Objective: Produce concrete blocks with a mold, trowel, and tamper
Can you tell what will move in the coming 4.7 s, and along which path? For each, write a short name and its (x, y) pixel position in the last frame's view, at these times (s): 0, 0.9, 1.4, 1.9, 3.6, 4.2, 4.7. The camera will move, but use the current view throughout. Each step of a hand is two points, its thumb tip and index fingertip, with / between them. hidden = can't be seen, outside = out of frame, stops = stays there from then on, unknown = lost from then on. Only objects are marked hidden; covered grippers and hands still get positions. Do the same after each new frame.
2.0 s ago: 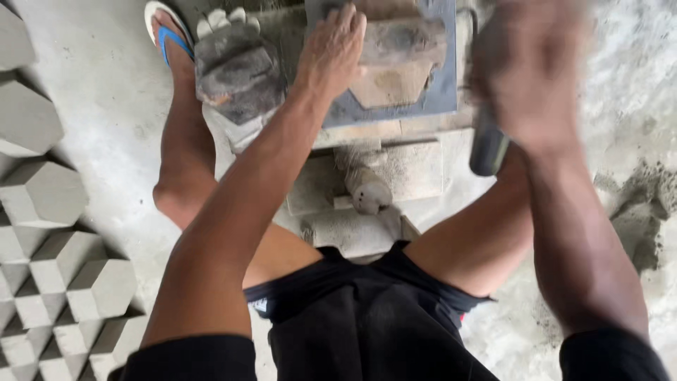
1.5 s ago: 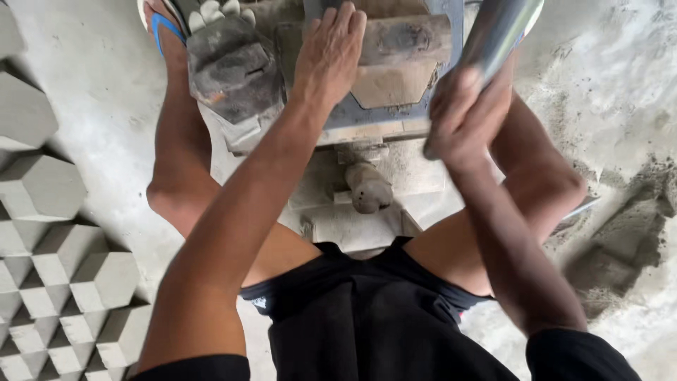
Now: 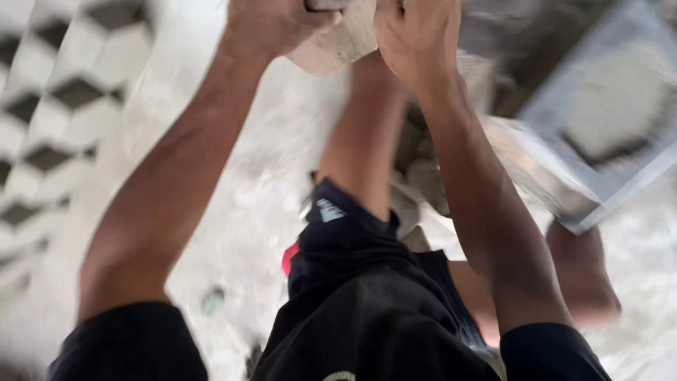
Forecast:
flat rectangular metal trowel: (535, 333) (535, 333) (535, 333) (463, 317) hidden (474, 259) (564, 329)
left hand: (339, 15)/(305, 2) (555, 114)/(567, 62) outside (625, 357)/(621, 355) (668, 94)/outside (638, 335)/(641, 327) outside
right hand: (414, 8)/(418, 11) (635, 107)/(676, 80) (562, 376)/(560, 372) (469, 316)/(468, 318) unknown

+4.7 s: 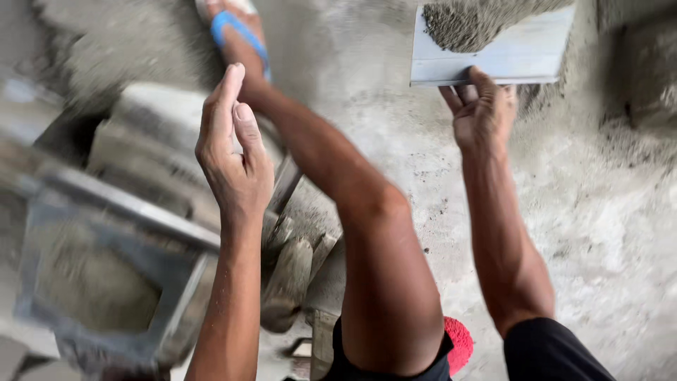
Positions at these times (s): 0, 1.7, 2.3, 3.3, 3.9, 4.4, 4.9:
flat rectangular metal trowel: (490, 44) (128, 261) (81, 169) (150, 228) (111, 270) (369, 135) (623, 21)
left hand: (236, 110)/(234, 73) outside (55, 312)/(16, 306) (70, 312)/(37, 299) (64, 309)/(23, 304) (109, 265)/(107, 166) (454, 52)/(458, 25)
right hand: (467, 73)/(486, 68) (58, 291)/(37, 254) (27, 136)/(14, 162) (110, 257)/(95, 188) (77, 315)/(114, 293) (404, 157)/(403, 157) (614, 72)/(627, 43)

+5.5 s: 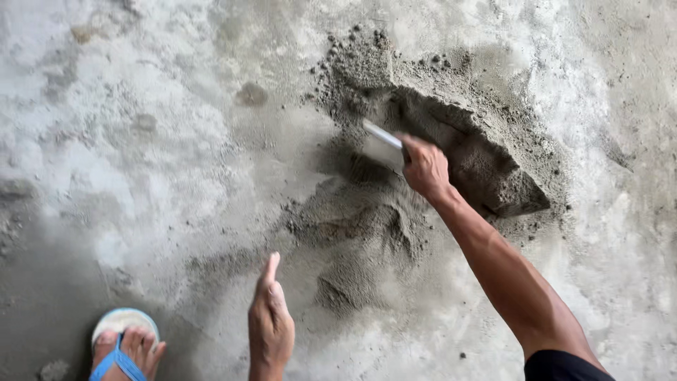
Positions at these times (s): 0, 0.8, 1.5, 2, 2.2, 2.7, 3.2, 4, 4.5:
flat rectangular metal trowel: (384, 143) (344, 232) (355, 218) (375, 230) (427, 214) (359, 201) (363, 259) (355, 296) (355, 296)
left hand: (273, 285)/(273, 256) (251, 294)/(252, 272) (257, 297)/(261, 271) (263, 297)/(269, 271) (259, 308)/(262, 285) (242, 312)/(248, 288) (235, 322)/(242, 298) (219, 325)/(229, 298) (227, 320)/(234, 291)
right hand: (408, 145)/(396, 134) (372, 240)/(346, 226) (390, 220)/(368, 204) (394, 248)/(370, 226) (444, 242)/(436, 215) (386, 215)/(371, 196) (366, 279)/(378, 248) (282, 286)/(292, 285) (278, 263)/(288, 277)

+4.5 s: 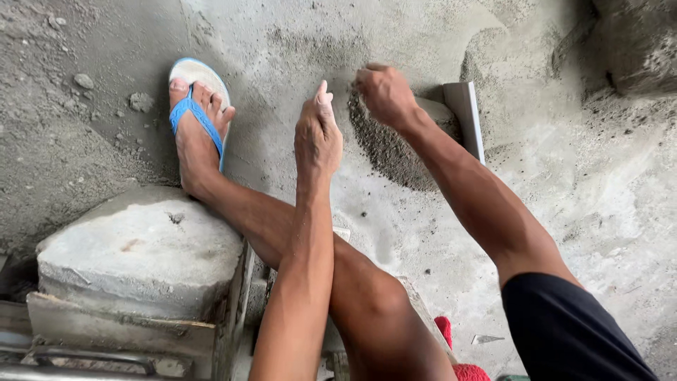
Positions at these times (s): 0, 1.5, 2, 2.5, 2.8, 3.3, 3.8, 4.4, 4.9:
steel pipe: (64, 375) (64, 375) (64, 375) (64, 375) outside outside outside outside outside
left hand: (321, 101)/(323, 81) outside outside outside outside outside outside outside outside
right hand: (360, 76)/(366, 96) outside (106, 376)/(132, 334) (106, 373)/(107, 344) outside outside outside outside outside

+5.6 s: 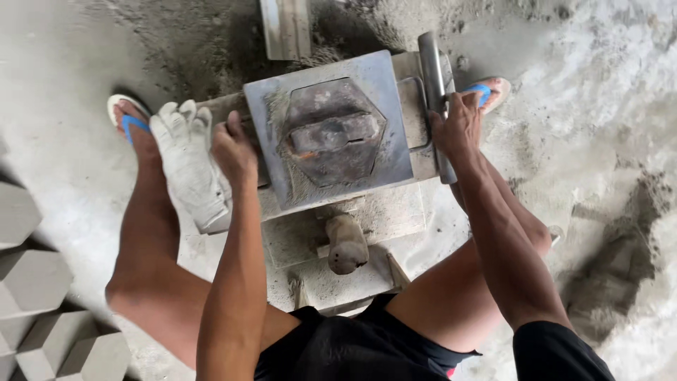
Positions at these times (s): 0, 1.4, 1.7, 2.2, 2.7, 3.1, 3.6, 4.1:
steel pipe: (436, 106) hidden (438, 154) stops
dark hexagonal press lid with handle: (333, 132) (361, 271) (356, 281) (356, 281) (357, 283) (229, 206) (192, 170) (192, 170)
square steel mold with hexagonal cavity: (330, 132) (363, 260) (351, 237) (332, 219) stops
left hand: (233, 112)/(238, 131) (269, 251)/(279, 260) (282, 232)/(288, 240) (323, 264)/(322, 250) (365, 295)/(354, 268) (237, 229)/(216, 189) (226, 212)/(221, 193) (280, 265)/(310, 253)
right hand: (431, 116)/(447, 102) (437, 219)/(415, 233) (406, 213)/(401, 226) (400, 256)/(393, 236) (369, 294)/(358, 275) (248, 205)/(221, 200) (301, 202)/(292, 206) (399, 220)/(373, 220)

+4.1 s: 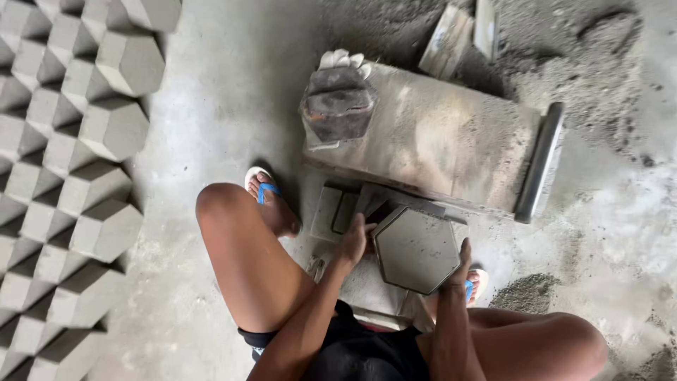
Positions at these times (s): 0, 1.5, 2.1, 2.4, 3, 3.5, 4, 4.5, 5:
square steel mold with hexagonal cavity: (376, 212) (376, 212) (376, 212) (376, 212) (376, 212) (376, 212) (376, 212) (376, 212) (413, 285)
hexagonal concrete block: (417, 250) (73, 158) (156, 165) (160, 164) (168, 169) hidden hidden hidden hidden
flat black hexagonal base plate: hidden hidden (170, 170) (171, 170) (181, 172) (157, 121) (434, 111) (461, 120) (461, 120)
left hand: (361, 212)/(377, 224) (68, 222)/(90, 211) (125, 202)/(150, 195) (133, 198)/(147, 193) (156, 205)/(171, 206) (153, 162)/(110, 146) (386, 90)/(386, 101) (358, 205)/(358, 200) (323, 254)/(330, 261)
right hand: (466, 236)/(435, 231) (48, 104)/(71, 115) (151, 127)/(157, 143) (157, 130)/(160, 143) (178, 148)/(171, 152) (180, 72)/(176, 81) (492, 128)/(493, 124) (465, 255)/(467, 255) (493, 276)/(484, 290)

